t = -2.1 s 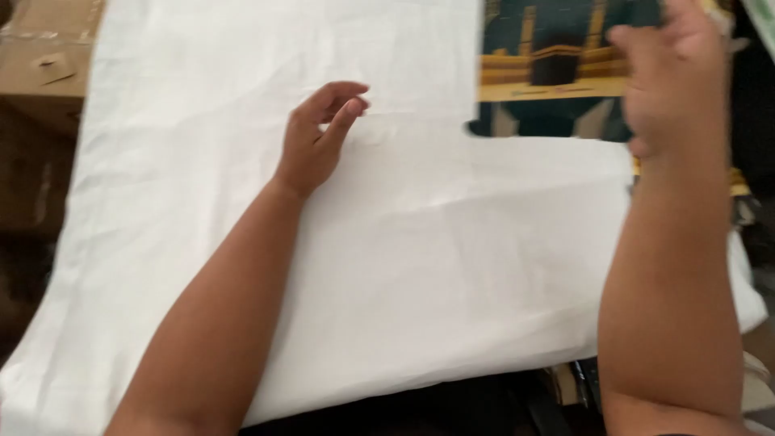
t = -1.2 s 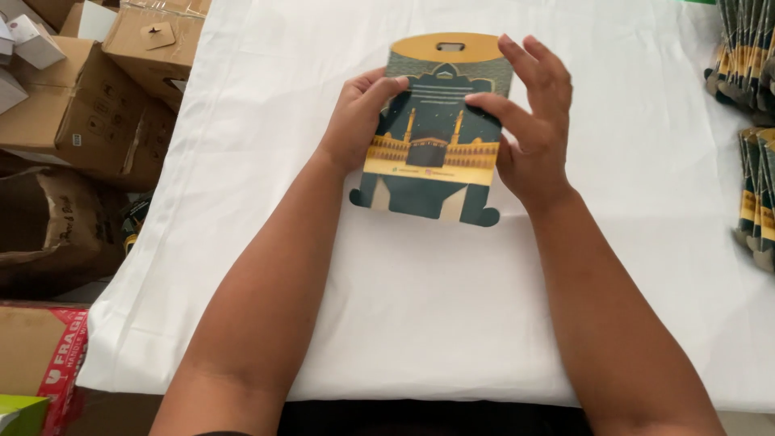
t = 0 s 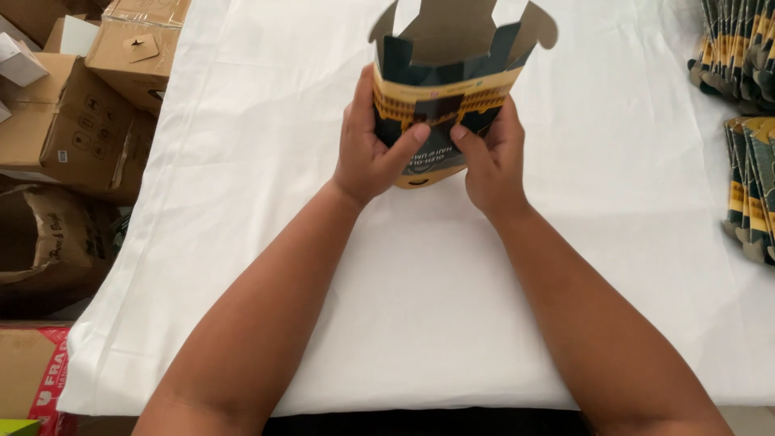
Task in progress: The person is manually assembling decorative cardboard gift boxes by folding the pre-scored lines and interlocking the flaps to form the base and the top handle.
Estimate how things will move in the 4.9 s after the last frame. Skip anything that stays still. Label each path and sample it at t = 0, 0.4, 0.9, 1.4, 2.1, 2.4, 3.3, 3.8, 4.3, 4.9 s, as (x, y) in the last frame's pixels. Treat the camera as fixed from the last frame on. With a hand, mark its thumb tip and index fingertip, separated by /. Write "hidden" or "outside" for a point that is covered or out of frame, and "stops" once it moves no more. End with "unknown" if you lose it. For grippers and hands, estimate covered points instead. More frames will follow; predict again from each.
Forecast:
green and gold cardboard gift box: (443, 97) (437, 117) (434, 110) (439, 105) (457, 114) (449, 112) (446, 118) (459, 108) (458, 107) (465, 106)
left hand: (424, 123)/(402, 64) (448, 185)/(417, 58) (454, 164)/(394, 40) (429, 165)/(336, 50) (422, 125)/(431, 95) (416, 115)/(423, 93) (397, 80)/(425, 62) (450, 154)/(459, 117) (438, 161)/(439, 114) (443, 143)/(455, 134)
right hand: (460, 125)/(468, 91) (444, 167)/(437, 60) (444, 157)/(457, 74) (492, 118)/(512, 61) (487, 122)/(481, 75) (481, 122)/(488, 83) (492, 151)/(483, 100) (461, 159)/(482, 123) (460, 155)/(475, 118) (476, 142)/(478, 122)

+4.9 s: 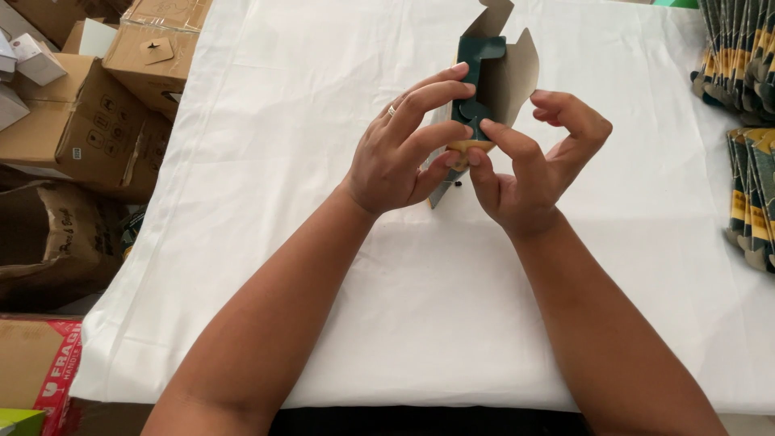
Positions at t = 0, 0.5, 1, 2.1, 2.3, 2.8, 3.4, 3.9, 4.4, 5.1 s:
green and gold cardboard gift box: (475, 109) (469, 112) (452, 114) (456, 109) (454, 108) (455, 110) (453, 108) (452, 108) (478, 105) (484, 102)
left hand: (453, 144)/(464, 136) (443, 150)/(449, 132) (427, 139)/(411, 62) (462, 161)/(477, 127) (458, 155)/(471, 121) (451, 150)/(452, 120) (455, 151)/(447, 128) (468, 158)/(431, 116) (427, 125)/(437, 109) (449, 131)/(451, 115)
right hand: (484, 144)/(487, 125) (478, 147)/(488, 131) (443, 171)/(502, 132) (491, 145)/(483, 132) (487, 146)/(480, 141) (482, 146)/(498, 131) (481, 149)/(477, 133) (491, 175)/(464, 131) (460, 125)/(480, 116) (485, 105)/(476, 104)

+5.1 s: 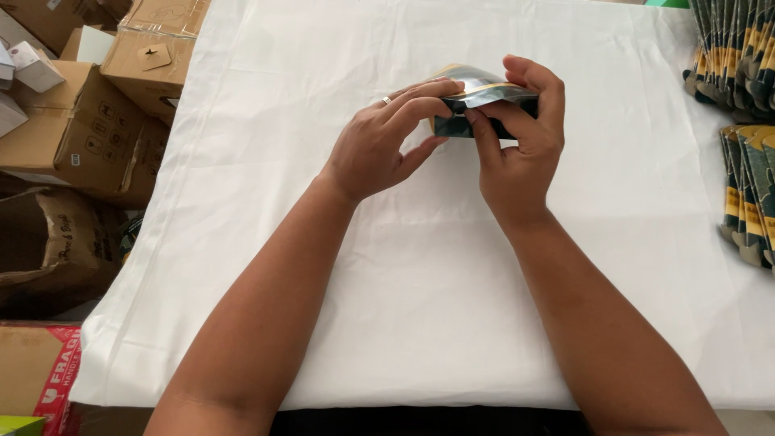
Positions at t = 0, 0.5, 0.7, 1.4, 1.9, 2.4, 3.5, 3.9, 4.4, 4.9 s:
green and gold cardboard gift box: (477, 102) (473, 104) (473, 104) (447, 97) (453, 102) (441, 96) (448, 99) (445, 95) (437, 97) (476, 151)
left hand: (444, 131)/(445, 115) (438, 129)/(444, 111) (439, 132)/(445, 111) (411, 98)/(432, 59) (452, 122)/(469, 90) (446, 113)/(449, 114) (417, 108)/(409, 96) (416, 99)/(404, 60) (457, 153)/(431, 81) (467, 204)/(471, 159)
right hand: (478, 104)/(470, 104) (474, 123)/(474, 122) (472, 124)/(473, 124) (477, 109)/(479, 80) (482, 108)/(496, 90) (465, 120)/(474, 101) (486, 112)/(495, 95) (474, 125)/(535, 51) (469, 132)/(472, 99) (526, 110)/(526, 116)

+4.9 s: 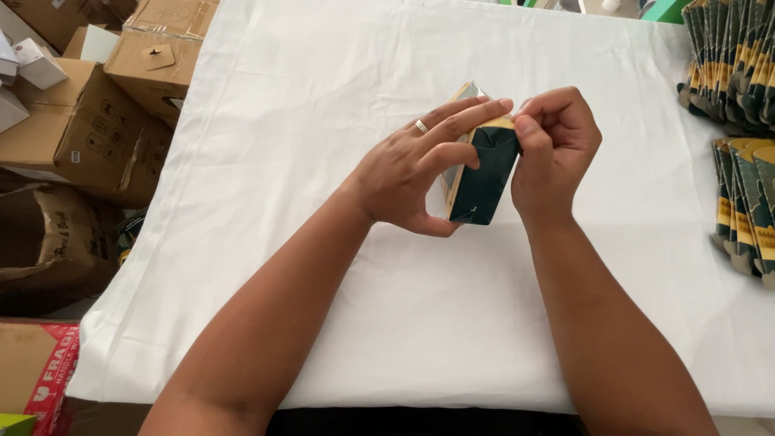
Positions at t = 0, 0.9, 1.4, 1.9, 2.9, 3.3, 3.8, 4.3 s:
green and gold cardboard gift box: (477, 157) (464, 120) (464, 120) (459, 115) (470, 117) (470, 111) (461, 110) (472, 66)
left hand: (467, 209)/(472, 164) (456, 171)/(452, 132) (459, 171)/(453, 137) (464, 159)/(451, 122) (454, 136)/(440, 65) (453, 133)/(437, 80) (433, 127)/(421, 67) (437, 112)/(424, 55)
right hand: (527, 118)/(526, 124) (485, 123)/(501, 105) (491, 122)/(490, 107) (469, 129)/(492, 90) (471, 139)/(465, 101) (471, 129)/(512, 82) (473, 135)/(535, 87) (477, 144)/(518, 116)

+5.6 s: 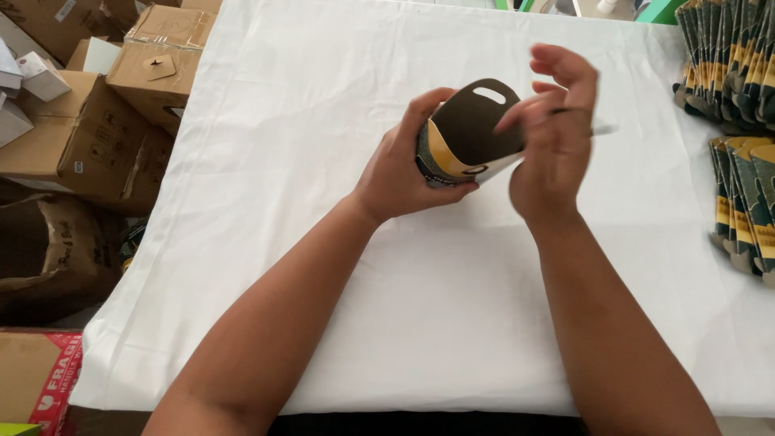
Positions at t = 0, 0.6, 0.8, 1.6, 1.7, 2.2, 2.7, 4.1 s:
green and gold cardboard gift box: (467, 139) (461, 135) (456, 140) (456, 142) (455, 144) (454, 146) (447, 141) (462, 124)
left hand: (473, 185)/(453, 98) (474, 177)/(438, 85) (470, 181)/(447, 110) (434, 127)/(424, 118) (437, 122)/(412, 117) (404, 110)/(431, 104) (406, 105)/(389, 74) (432, 124)/(438, 106)
right hand: (543, 105)/(496, 131) (505, 121)/(506, 109) (497, 127)/(498, 116) (463, 125)/(496, 88) (458, 129)/(483, 109) (514, 124)/(481, 121) (487, 134)/(500, 85) (495, 123)/(540, 69)

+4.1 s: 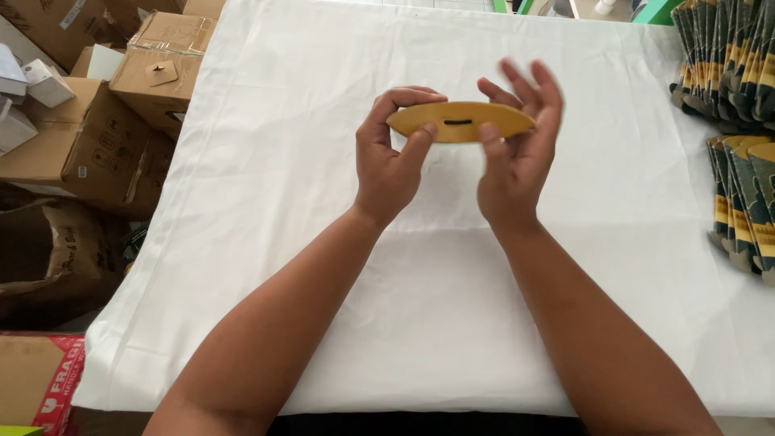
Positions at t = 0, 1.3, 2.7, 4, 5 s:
green and gold cardboard gift box: (458, 125) (460, 137) (444, 142) (453, 101) (449, 116)
left hand: (428, 125)/(434, 107) (471, 163)/(450, 105) (458, 160)/(443, 126) (431, 115)/(439, 87) (455, 143)/(408, 99)
right hand: (490, 123)/(534, 69) (500, 102)/(473, 118) (462, 131)/(452, 95) (471, 115)/(494, 86) (486, 115)/(466, 130)

